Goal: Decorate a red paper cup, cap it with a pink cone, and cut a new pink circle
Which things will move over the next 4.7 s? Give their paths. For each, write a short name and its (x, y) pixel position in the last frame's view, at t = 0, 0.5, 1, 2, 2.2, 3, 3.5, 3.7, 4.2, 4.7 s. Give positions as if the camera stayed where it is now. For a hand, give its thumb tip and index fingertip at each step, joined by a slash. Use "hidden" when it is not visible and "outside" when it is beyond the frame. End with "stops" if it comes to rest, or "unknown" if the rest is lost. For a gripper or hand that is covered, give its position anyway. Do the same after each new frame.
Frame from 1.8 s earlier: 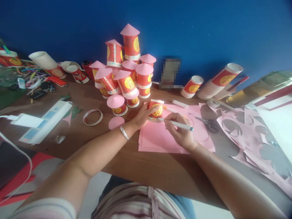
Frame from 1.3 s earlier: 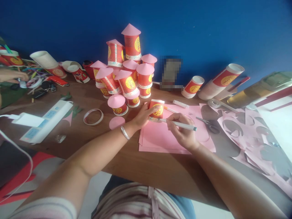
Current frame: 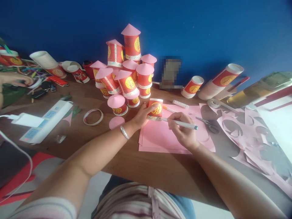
white marker with teal end: (182, 123) (180, 124) (182, 124) (182, 123) (179, 124) (179, 125) (180, 117) (180, 117) (180, 123) (177, 129)
right hand: (169, 119)/(170, 123) (168, 120)/(168, 124) (170, 119)/(170, 123) (169, 120)/(169, 124) (168, 121)/(168, 126) (167, 122)/(169, 123) (170, 115)/(171, 117) (168, 115)/(170, 118) (167, 120)/(170, 123) (167, 123)/(168, 127)

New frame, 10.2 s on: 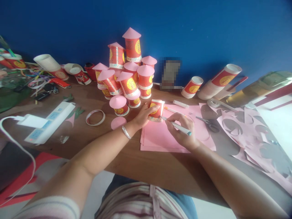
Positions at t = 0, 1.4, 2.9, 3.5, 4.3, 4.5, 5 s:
left hand: (160, 106)/(160, 107) (160, 105)/(159, 108) (156, 101)/(162, 104) (156, 102)/(160, 103) (159, 104)/(160, 105) stops

